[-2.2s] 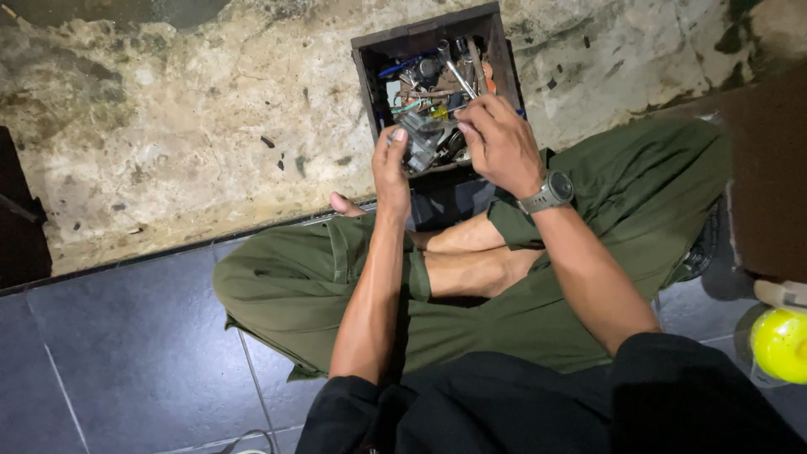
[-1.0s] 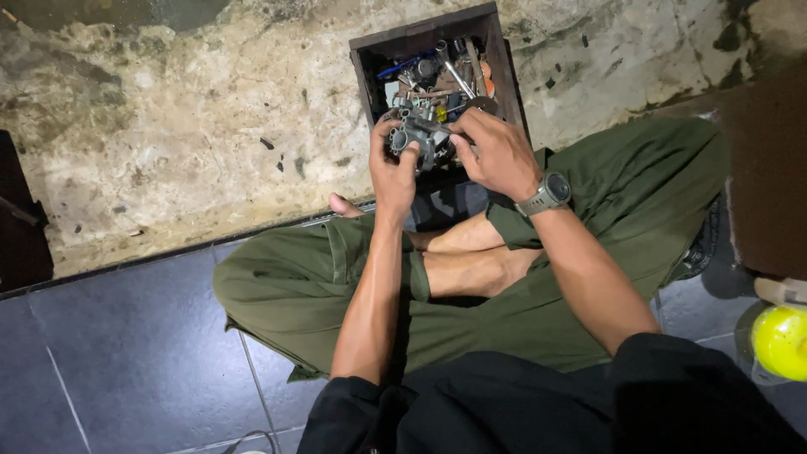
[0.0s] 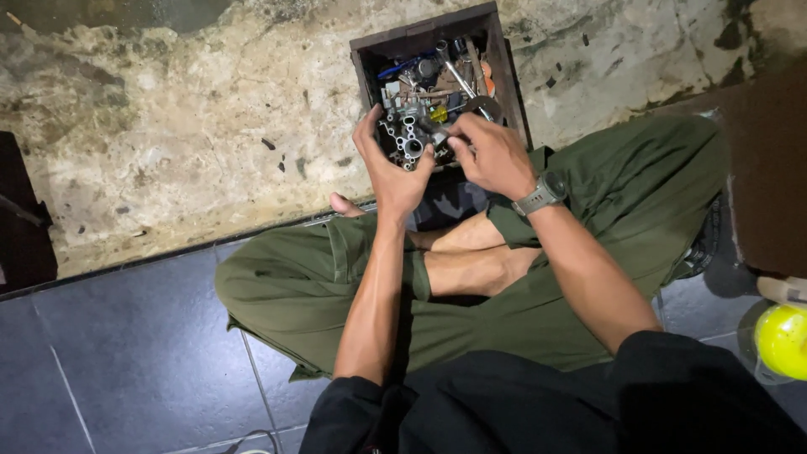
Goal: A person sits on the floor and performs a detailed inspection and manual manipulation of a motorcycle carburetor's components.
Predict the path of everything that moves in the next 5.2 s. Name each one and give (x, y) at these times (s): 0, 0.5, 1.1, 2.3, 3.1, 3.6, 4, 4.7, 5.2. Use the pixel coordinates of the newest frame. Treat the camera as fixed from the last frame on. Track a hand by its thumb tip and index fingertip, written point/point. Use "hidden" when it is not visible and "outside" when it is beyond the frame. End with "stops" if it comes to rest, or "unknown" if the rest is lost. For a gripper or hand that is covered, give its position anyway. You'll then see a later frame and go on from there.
small gray strip of sandpaper: (434, 129) (430, 136) (454, 115) (436, 121) (435, 122) (434, 127) (433, 130) (433, 122) (432, 122)
left hand: (432, 150)/(378, 105) (428, 149)/(372, 115) (423, 149)/(369, 120) (427, 147)/(370, 122) (432, 142)/(372, 116) (413, 137)/(362, 120) (378, 127)/(364, 118) (362, 129)/(365, 118) (371, 130)/(372, 119)
right hand: (455, 144)/(455, 137) (447, 149)/(444, 145) (468, 132)/(470, 126) (458, 134)/(459, 127) (458, 134)/(458, 128) (452, 132)/(449, 127) (447, 137)/(445, 134) (452, 128)/(451, 125) (450, 130)/(449, 125)

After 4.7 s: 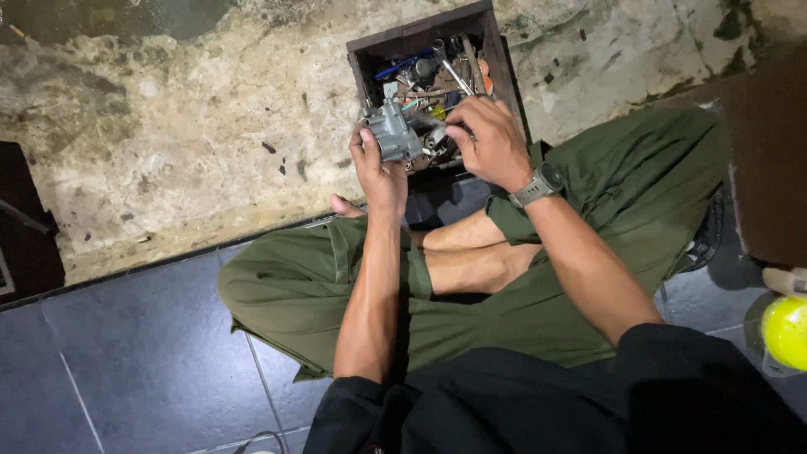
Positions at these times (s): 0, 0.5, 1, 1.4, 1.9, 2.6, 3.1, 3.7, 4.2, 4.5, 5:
small gray strip of sandpaper: (429, 122) (427, 123) (429, 127) (431, 144) (433, 136) (425, 143) (427, 148) (430, 141) (422, 152) (426, 148) (431, 136)
left hand: (358, 131)/(362, 120) (367, 131)/(368, 121) (370, 132)/(366, 116) (365, 133)/(382, 119) (359, 129)/(387, 118) (372, 123)/(387, 130) (369, 128)/(390, 132) (365, 127)/(389, 125) (365, 126)/(387, 118) (367, 130)/(393, 122) (382, 126)/(377, 122)
right hand: (447, 128)/(446, 125) (445, 130)/(445, 125) (445, 131)/(445, 126) (441, 142)/(434, 141) (451, 126)/(444, 133) (442, 135)/(434, 138) (441, 141)/(434, 141) (443, 136)/(442, 137) (435, 141)/(423, 150) (440, 138)/(421, 141) (447, 130)/(443, 134)

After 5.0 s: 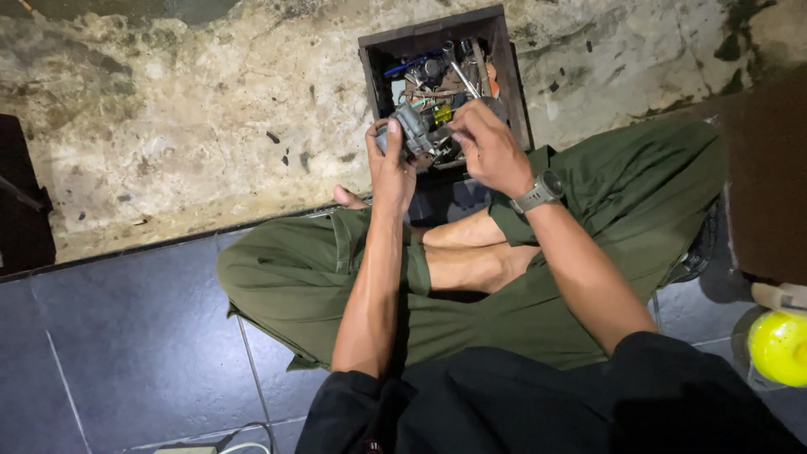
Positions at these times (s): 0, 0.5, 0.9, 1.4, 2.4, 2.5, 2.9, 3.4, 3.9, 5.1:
gray metal carburetor: (407, 132) (405, 131) (398, 130) (396, 129) (389, 129) (393, 129) (395, 130) (390, 129) (386, 129) (397, 133)
left hand: (391, 122)/(385, 118) (389, 121)/(384, 119) (392, 122)/(375, 120) (401, 123)/(371, 120) (394, 128)/(365, 128) (401, 124)/(368, 123) (404, 127)/(373, 125) (397, 129)/(368, 128) (383, 129)/(361, 130) (383, 122)/(370, 122)
right hand: (457, 128)/(453, 133) (452, 138)/(448, 140) (453, 138)/(450, 141) (452, 139)/(452, 142) (447, 144)/(451, 144) (445, 145)/(445, 148) (446, 147)/(449, 146) (460, 141)/(459, 139) (462, 138)/(461, 136) (450, 131)/(448, 133)

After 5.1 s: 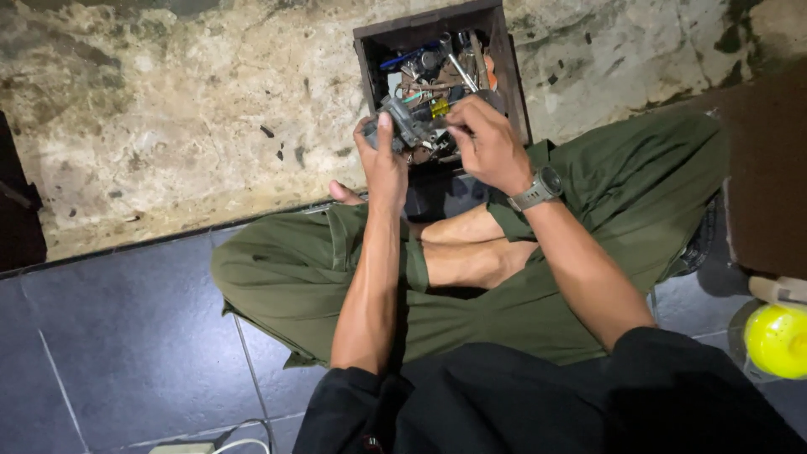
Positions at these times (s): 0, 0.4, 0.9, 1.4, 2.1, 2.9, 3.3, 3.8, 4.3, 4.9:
gray metal carburetor: (397, 125) (403, 124) (406, 127) (408, 129) (415, 134) (411, 134) (408, 127) (407, 122) (411, 121) (405, 115)
small gray strip of sandpaper: (435, 125) (434, 130) (439, 126) (438, 121) (448, 113) (446, 119) (440, 131) (443, 122) (448, 116) (433, 106)
left hand: (383, 113)/(370, 113) (389, 111)/(384, 110) (387, 110)/(387, 104) (412, 114)/(393, 107) (391, 111)/(402, 112) (381, 109)/(394, 122) (388, 113)/(377, 110) (401, 120)/(381, 108) (425, 124)/(386, 108) (428, 121)/(379, 109)
right hand: (451, 123)/(449, 125) (447, 132)/(447, 135) (455, 122)/(454, 127) (454, 123)/(452, 125) (466, 117)/(465, 118) (459, 126)/(461, 129) (455, 134)/(457, 137) (458, 127)/(458, 127) (460, 124)/(461, 119) (456, 121)/(448, 110)

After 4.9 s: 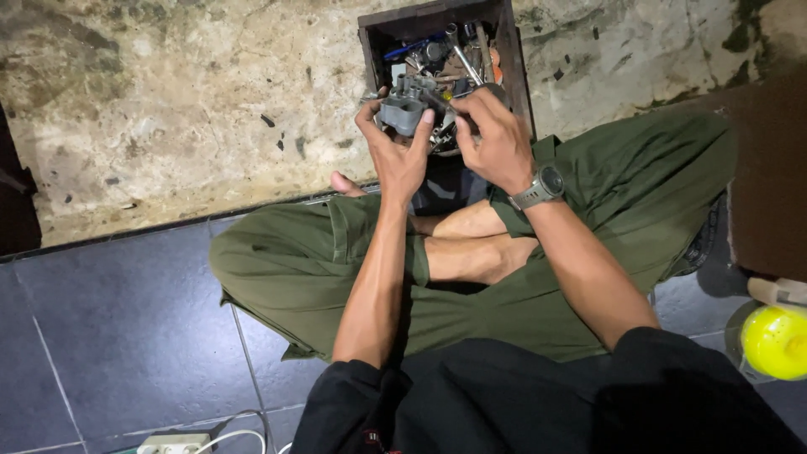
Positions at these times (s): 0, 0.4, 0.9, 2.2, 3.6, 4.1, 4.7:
small gray strip of sandpaper: (436, 101) (439, 105) (444, 106) (444, 109) (448, 109) (445, 114) (440, 121)
left hand: (430, 116)/(381, 103) (439, 121)/(389, 103) (440, 130)/(399, 111) (443, 134)/(404, 116) (430, 125)/(387, 109) (430, 126)/(381, 114) (424, 132)/(342, 91)
right hand: (460, 117)/(451, 106) (461, 113)/(455, 112) (469, 117)/(464, 113) (469, 121)/(468, 121) (469, 122)/(467, 110) (463, 122)/(465, 119) (458, 128)/(457, 125)

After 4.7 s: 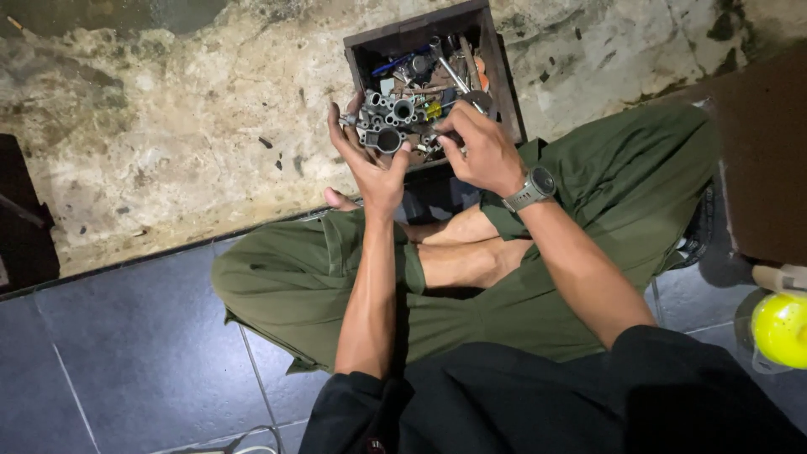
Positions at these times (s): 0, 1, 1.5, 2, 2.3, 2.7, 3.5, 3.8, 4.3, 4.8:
left hand: (410, 141)/(327, 106) (405, 148)/(340, 115) (395, 138)/(341, 116) (398, 137)/(342, 116) (393, 136)/(339, 116) (389, 136)/(338, 119) (388, 134)/(340, 121) (388, 135)/(341, 122) (388, 135)/(344, 120) (377, 132)/(350, 117)
right hand: (442, 135)/(441, 131) (439, 144)/(434, 139) (436, 145)/(432, 139) (434, 145)/(431, 137) (438, 142)/(435, 136) (437, 147)/(435, 140) (432, 151)/(432, 141) (432, 150)/(433, 142) (431, 144)/(431, 142) (425, 146)/(430, 139)

